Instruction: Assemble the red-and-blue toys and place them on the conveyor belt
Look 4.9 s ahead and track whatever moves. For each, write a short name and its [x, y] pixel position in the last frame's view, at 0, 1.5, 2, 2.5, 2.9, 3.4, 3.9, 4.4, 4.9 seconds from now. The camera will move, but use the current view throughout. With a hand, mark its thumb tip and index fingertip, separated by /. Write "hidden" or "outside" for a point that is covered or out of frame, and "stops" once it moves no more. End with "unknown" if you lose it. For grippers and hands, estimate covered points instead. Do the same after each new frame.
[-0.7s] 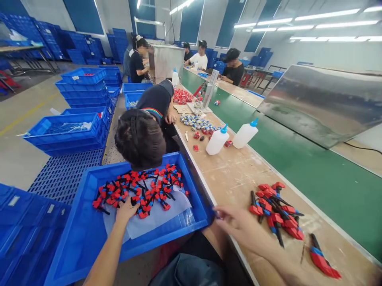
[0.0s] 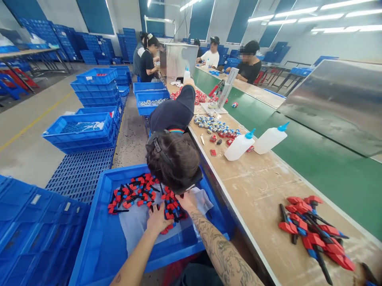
bunch of red-blue-black toy parts: [171, 208] [185, 223] [189, 207] [287, 201] [335, 226] [319, 232] [326, 242] hidden hidden
left hand: [171, 221]/[163, 202] [183, 210]/[189, 215] [187, 199]/[188, 194] [284, 194]/[272, 178] [346, 229]/[328, 206] [342, 250]/[326, 222] outside/[355, 267] [180, 213]/[180, 201] [163, 223]/[165, 221]
right hand: [178, 194]/[182, 191] [187, 207]/[187, 208] [193, 196]/[195, 186] [305, 196]/[305, 182] [363, 230]/[361, 214] [337, 215]/[331, 209] [340, 222]/[330, 211] [203, 211]/[199, 205] [171, 204]/[170, 192]

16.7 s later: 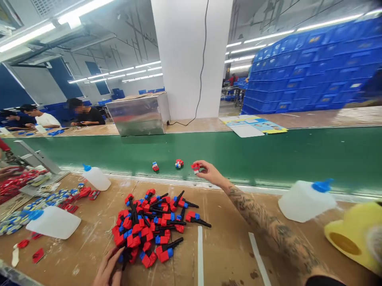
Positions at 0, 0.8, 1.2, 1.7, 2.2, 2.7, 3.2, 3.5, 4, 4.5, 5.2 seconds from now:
red-and-blue toy body: [196, 168] [238, 210] [236, 210] [231, 209] [229, 208] [228, 215] [223, 215] [215, 207] [227, 199] [218, 194] [187, 168]
red-and-blue toy body: [179, 164] [179, 164] [179, 164] [179, 164] [179, 164] [179, 164] [179, 164] [179, 164] [179, 164] [179, 164] [230, 164]
red-blue toy part with black rod: hidden [142, 243] [186, 258] outside outside [201, 214] [209, 209] [203, 201] [217, 192] [213, 185] [186, 163]
right hand: [196, 174]/[192, 164] [246, 214]/[237, 205] [249, 214]/[238, 203] [248, 215]/[237, 204] [248, 221]/[237, 206] [242, 234]/[233, 209] [224, 227]/[224, 207] [212, 218]/[212, 200] [224, 207]/[224, 191] [221, 196]/[218, 192] [220, 166]/[221, 161]

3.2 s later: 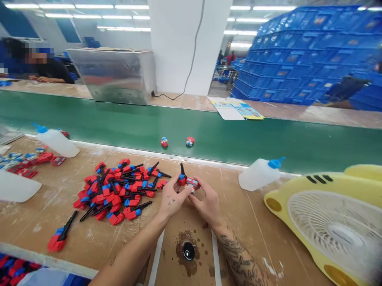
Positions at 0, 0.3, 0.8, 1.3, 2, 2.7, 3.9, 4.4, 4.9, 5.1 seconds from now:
red-and-blue toy body: [192, 184] [182, 177] [195, 171] [188, 166] [166, 139] [214, 150] stops
red-and-blue toy body: [190, 141] [190, 141] [190, 141] [190, 141] [206, 140] [201, 166] [220, 194] [219, 196] [215, 199] [212, 197]
red-blue toy part with black rod: [182, 179] [172, 172] [187, 164] [185, 158] [165, 135] [213, 145] stops
red-blue toy part with black rod: hidden hidden hidden hidden hidden hidden [178, 206] [196, 258] [194, 213] [195, 199]
left hand: [191, 187]/[188, 177] [182, 179]/[180, 172] [177, 173]/[177, 159] [183, 175]/[179, 156] [170, 147]/[165, 136] [157, 165]/[155, 160] [172, 211]/[176, 198] [173, 248]/[197, 263] [184, 220]/[188, 205] [190, 206]/[188, 188]
right hand: [190, 192]/[193, 177] [180, 185]/[183, 170] [193, 176]/[196, 163] [192, 166]/[191, 164] [198, 142]/[200, 137] [201, 173]/[203, 159] [216, 197]/[213, 183] [214, 199]/[213, 185] [210, 209]/[208, 187] [207, 209]/[207, 187]

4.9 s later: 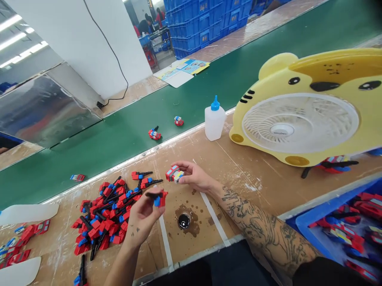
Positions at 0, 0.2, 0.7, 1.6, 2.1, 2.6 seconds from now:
red-and-blue toy body: [174, 173] [173, 173] [159, 167] [146, 142] [150, 138] [150, 138]
red-and-blue toy body: [178, 121] [178, 121] [178, 121] [173, 118] [177, 165] [181, 168]
red-blue toy part with black rod: [159, 199] [156, 186] [146, 165] [143, 135] [147, 135] [147, 135]
left hand: [163, 206]/[161, 192] [162, 192]/[156, 178] [161, 172]/[154, 163] [151, 144]/[144, 138] [136, 172]/[143, 164] [155, 204]/[164, 195]
right hand: [178, 183]/[172, 165] [176, 185]/[171, 166] [158, 176]/[155, 162] [170, 123]/[173, 116] [176, 157]/[175, 153] [184, 171]/[182, 163]

